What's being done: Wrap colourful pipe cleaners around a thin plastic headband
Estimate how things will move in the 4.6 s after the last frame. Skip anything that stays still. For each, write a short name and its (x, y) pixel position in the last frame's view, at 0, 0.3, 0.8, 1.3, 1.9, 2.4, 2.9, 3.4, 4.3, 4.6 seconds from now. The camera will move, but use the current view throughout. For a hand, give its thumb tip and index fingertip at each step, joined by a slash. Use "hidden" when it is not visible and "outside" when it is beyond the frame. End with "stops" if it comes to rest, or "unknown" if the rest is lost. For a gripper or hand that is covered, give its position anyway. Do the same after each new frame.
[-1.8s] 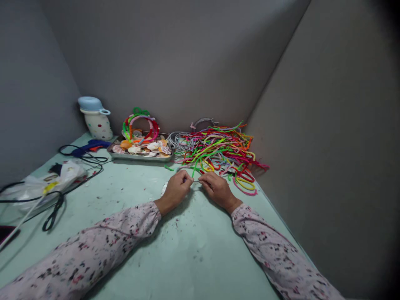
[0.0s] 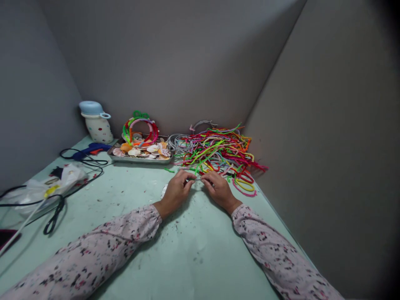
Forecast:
green pipe cleaner: (196, 172) (197, 173) (198, 174) (199, 175) (199, 176) (199, 179) (199, 179) (199, 180) (198, 181) (198, 184)
right hand: (204, 181)/(200, 179) (204, 181)/(200, 180) (204, 181)/(200, 180) (204, 181)/(200, 180) (204, 181)/(199, 180) (203, 181)/(200, 180) (203, 182)/(200, 181) (204, 180)/(203, 174) (199, 186)/(197, 179) (198, 188)/(199, 186)

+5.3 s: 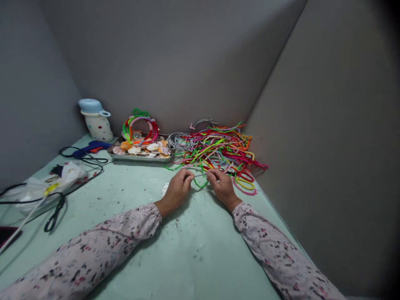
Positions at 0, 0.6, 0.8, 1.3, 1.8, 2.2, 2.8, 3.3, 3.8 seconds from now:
green pipe cleaner: (201, 187) (201, 188) (201, 191) (202, 192) (203, 193) (205, 192) (206, 191) (206, 189) (208, 173)

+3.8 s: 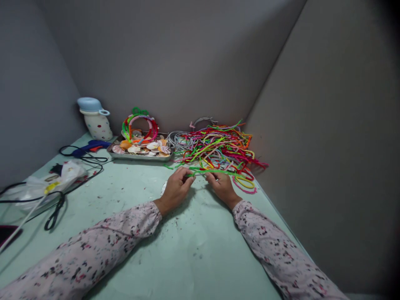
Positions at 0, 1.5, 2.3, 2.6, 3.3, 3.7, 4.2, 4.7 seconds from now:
green pipe cleaner: (208, 172) (199, 169) (196, 168) stops

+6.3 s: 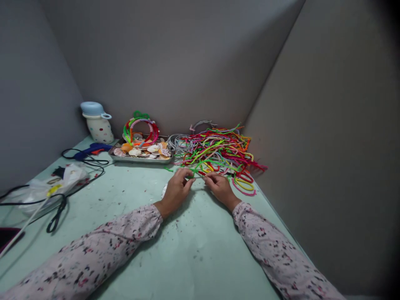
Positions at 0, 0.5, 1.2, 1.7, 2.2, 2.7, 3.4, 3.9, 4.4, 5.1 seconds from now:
green pipe cleaner: (196, 171) (196, 170) (194, 170) (194, 169) (194, 168) (194, 169) (196, 169) (198, 171) (200, 182) (200, 183)

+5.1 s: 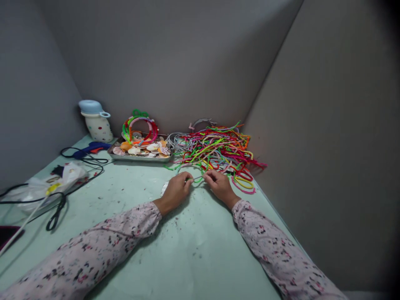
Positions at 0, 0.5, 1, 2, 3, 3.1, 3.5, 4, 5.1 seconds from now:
thin plastic headband: (198, 178) (198, 178) (198, 178) (198, 178) (196, 184) (196, 184) (194, 185) (195, 183) (197, 177)
green pipe cleaner: (199, 182) (199, 183) (199, 183) (199, 183) (196, 178) (196, 177) (196, 176) (202, 177) (209, 186)
left hand: (192, 180)/(194, 182) (192, 181)/(194, 182) (192, 180)/(194, 183) (191, 179)/(193, 183) (188, 174)/(190, 176) (187, 174)/(189, 176) (186, 171)/(187, 174) (189, 172)/(191, 173) (192, 179)/(194, 185)
right hand: (205, 176)/(204, 178) (205, 176)/(204, 178) (204, 176)/(203, 178) (204, 176)/(203, 177) (203, 178)/(201, 178) (204, 177)/(201, 178) (201, 182)/(201, 186) (204, 180)/(200, 174) (204, 176)/(203, 173)

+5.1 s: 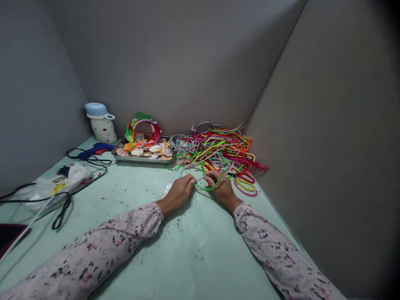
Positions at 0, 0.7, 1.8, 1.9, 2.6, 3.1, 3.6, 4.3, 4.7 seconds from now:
green pipe cleaner: (211, 188) (211, 196) (210, 198) (210, 197) (211, 193) (211, 190) (211, 186) (206, 176) (203, 175)

